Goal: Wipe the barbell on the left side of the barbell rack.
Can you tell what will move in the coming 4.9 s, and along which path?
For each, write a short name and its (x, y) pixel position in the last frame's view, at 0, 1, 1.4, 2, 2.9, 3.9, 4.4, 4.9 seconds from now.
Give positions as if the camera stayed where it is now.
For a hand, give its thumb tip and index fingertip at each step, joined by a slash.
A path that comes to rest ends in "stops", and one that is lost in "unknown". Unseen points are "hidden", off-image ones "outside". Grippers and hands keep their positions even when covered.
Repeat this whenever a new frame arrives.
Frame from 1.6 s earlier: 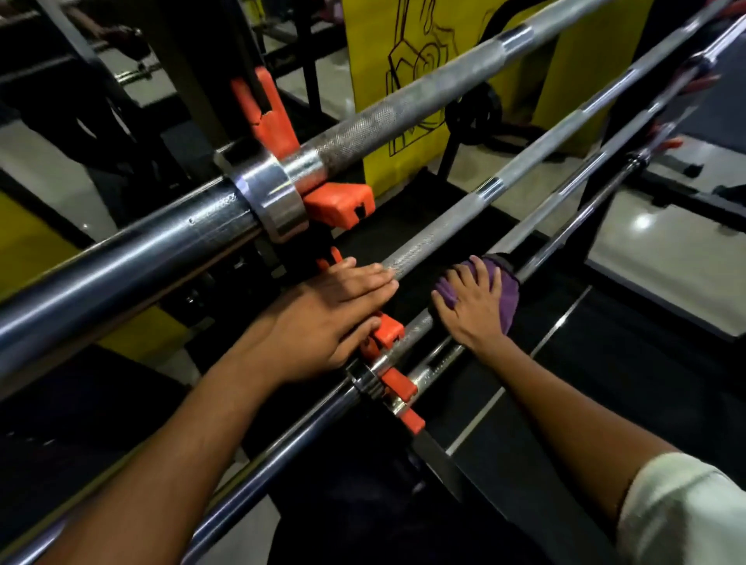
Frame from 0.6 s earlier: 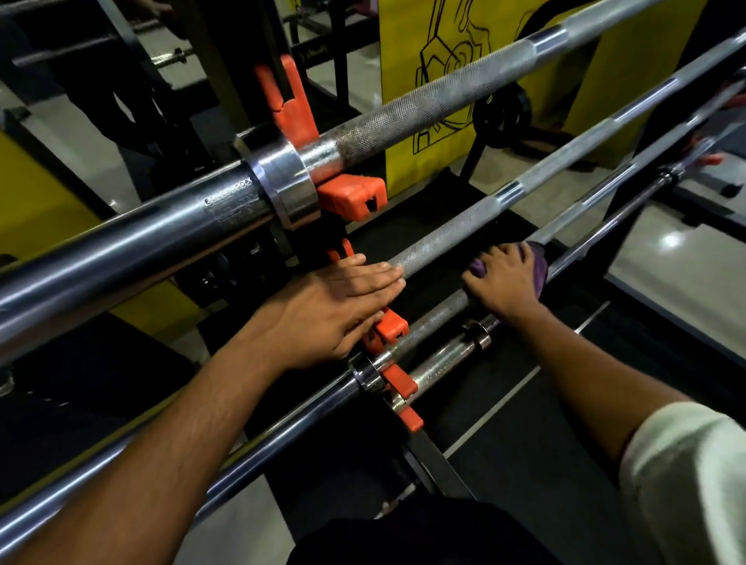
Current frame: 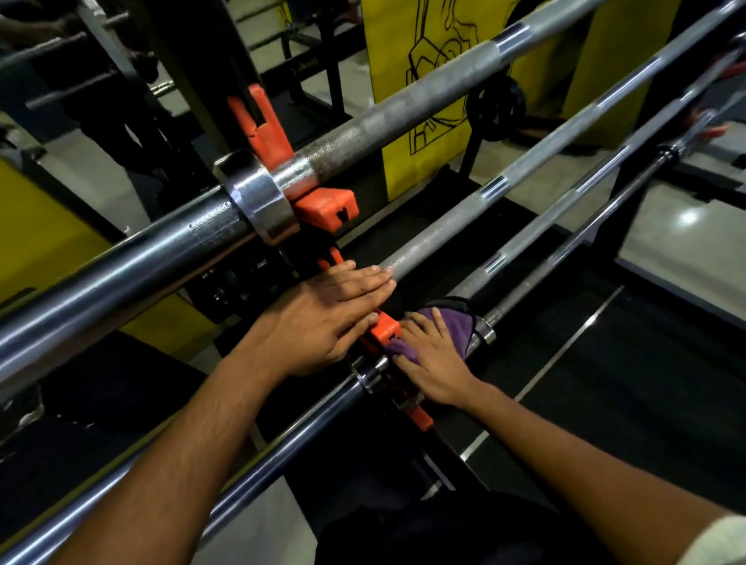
purple cleaning cloth: (438, 331) (462, 300) (458, 316) (433, 335) (437, 399) (400, 392) (368, 408) (315, 394)
left hand: (374, 313)/(389, 279) (387, 271)/(444, 224) (395, 263)/(437, 224) (398, 265)/(439, 226) (391, 340)/(428, 292) (293, 460)/(296, 411) (273, 492)/(287, 440) (275, 487)/(290, 439)
right hand: (396, 354)/(385, 339) (513, 263)/(489, 268) (506, 268)/(467, 277) (483, 288)/(449, 288) (424, 350)/(411, 342) (360, 393)/(377, 349) (356, 410)/(374, 393) (376, 385)/(352, 382)

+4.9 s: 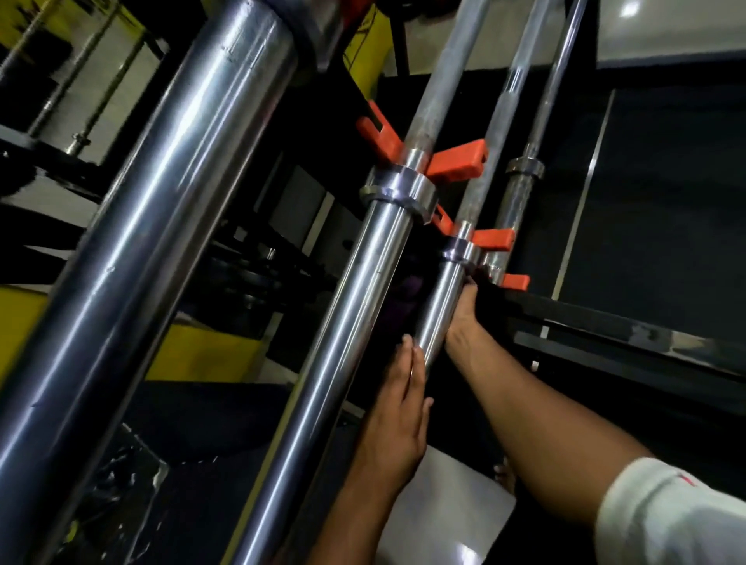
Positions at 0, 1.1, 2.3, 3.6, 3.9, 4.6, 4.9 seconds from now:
purple cleaning cloth: (408, 305) (466, 249) (438, 327) outside outside (351, 527) (408, 407)
left hand: (430, 394)/(418, 345) (417, 442)/(401, 396) (411, 446)/(394, 402) outside outside (278, 560)/(251, 489) outside/(247, 495)
right hand: (462, 266)/(439, 273) (387, 326)/(396, 296) (441, 343)/(424, 308) (499, 514)/(469, 518) (515, 502)/(447, 462) outside/(332, 527) (387, 416)/(392, 380)

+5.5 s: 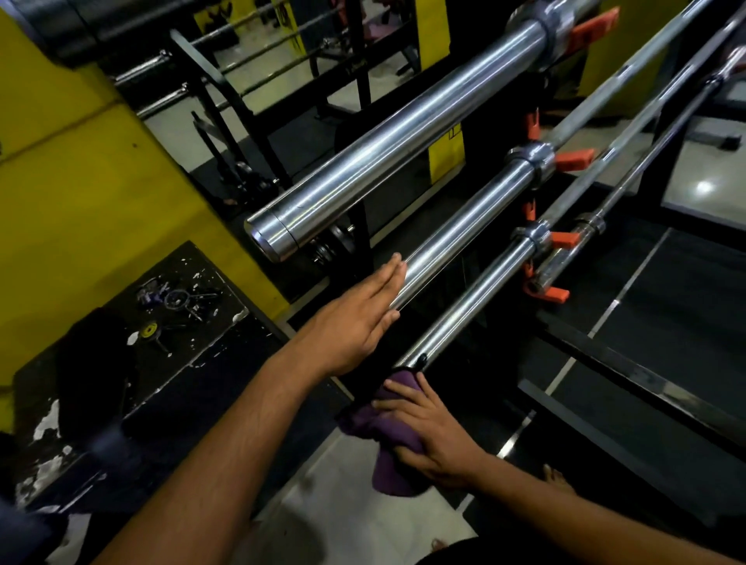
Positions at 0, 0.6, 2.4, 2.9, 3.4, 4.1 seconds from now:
purple cleaning cloth: (394, 431) (543, 339) (478, 302) (462, 312) (451, 332) (427, 359)
left hand: (397, 312)/(405, 262) (505, 272)/(539, 233) (418, 385)/(428, 345) (415, 386)/(426, 351) (415, 390)/(425, 361) (386, 319)/(399, 274)
right hand: (387, 448)/(375, 415) (588, 323)/(551, 317) (488, 270)/(470, 277) (464, 281)/(465, 290) (455, 304)/(450, 312) (434, 320)/(431, 328)

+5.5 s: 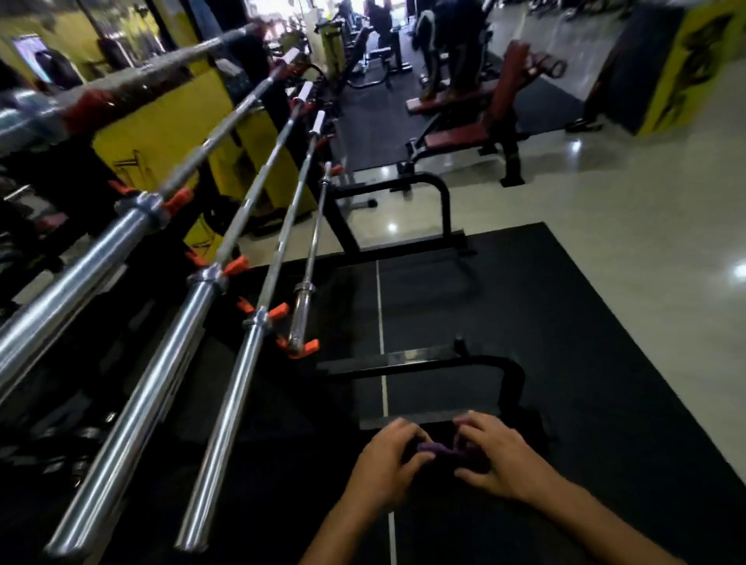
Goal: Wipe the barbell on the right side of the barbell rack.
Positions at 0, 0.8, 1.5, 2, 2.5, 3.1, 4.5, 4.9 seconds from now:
purple cleaning cloth: (443, 452) (686, 451) outside (728, 247) (621, 216) (517, 167) (375, 130) (352, 132)
left hand: (438, 453)/(438, 445) (556, 386)/(552, 374) (604, 302)/(599, 298) (611, 255)/(602, 252) (544, 249)/(526, 250) (477, 209)/(459, 206) (370, 131)/(368, 129) (349, 132)/(343, 141)
right hand: (463, 471)/(461, 442) (670, 425)/(679, 429) outside (717, 232)/(723, 238) (605, 209)/(609, 212) (509, 163)/(512, 165) (375, 127)/(367, 124) (351, 128)/(349, 129)

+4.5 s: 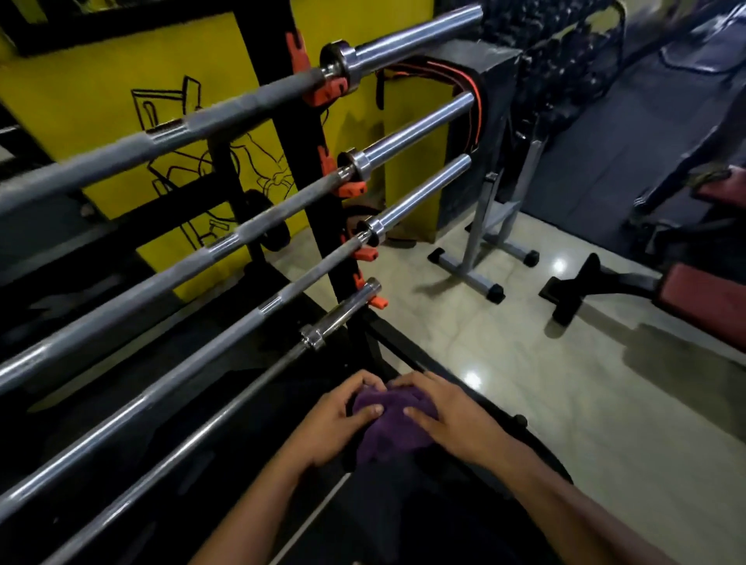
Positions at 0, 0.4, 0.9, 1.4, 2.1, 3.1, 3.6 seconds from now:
purple cleaning cloth: (393, 424) (376, 336) (356, 298) (388, 336) (364, 305) (332, 327) (342, 308)
left hand: (381, 411)/(384, 400) (359, 340)/(345, 339) (334, 300)/(323, 294) (304, 279)/(312, 256) (305, 296)/(316, 272) (292, 298)/(314, 271) (292, 300)/(314, 270)
right hand: (404, 411)/(392, 384) (380, 327)/(381, 321) (364, 287)/(368, 271) (388, 317)/(385, 314) (353, 291)/(368, 285) (332, 325)/(333, 307) (335, 315)/(346, 293)

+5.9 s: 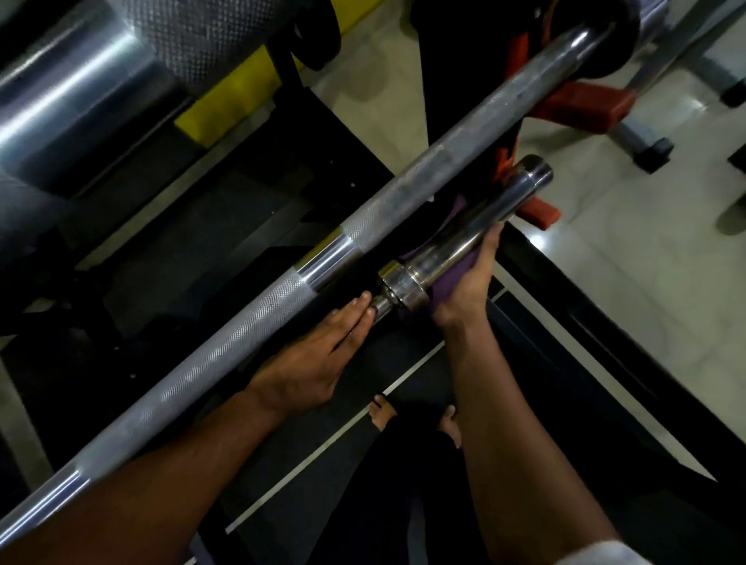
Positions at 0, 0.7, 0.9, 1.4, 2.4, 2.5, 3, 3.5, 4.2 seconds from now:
purple cleaning cloth: (449, 259) (468, 262) (456, 298) (464, 246) (381, 338) (391, 366) (382, 382) (344, 381) (366, 337)
left hand: (338, 356)/(367, 306) (340, 356)/(367, 308) (343, 356)/(366, 307) (314, 380)/(337, 336) (317, 377)/(338, 336) (318, 377)/(338, 336) (292, 399)/(311, 356) (217, 470)/(225, 430) (218, 467)/(224, 429)
right hand: (500, 223)/(451, 218) (531, 199)/(483, 202) (481, 268)/(477, 256) (362, 283)/(370, 251) (437, 293)/(408, 286) (438, 319)/(411, 312) (352, 352)/(353, 332) (293, 384)/(311, 337) (297, 349)/(317, 350)

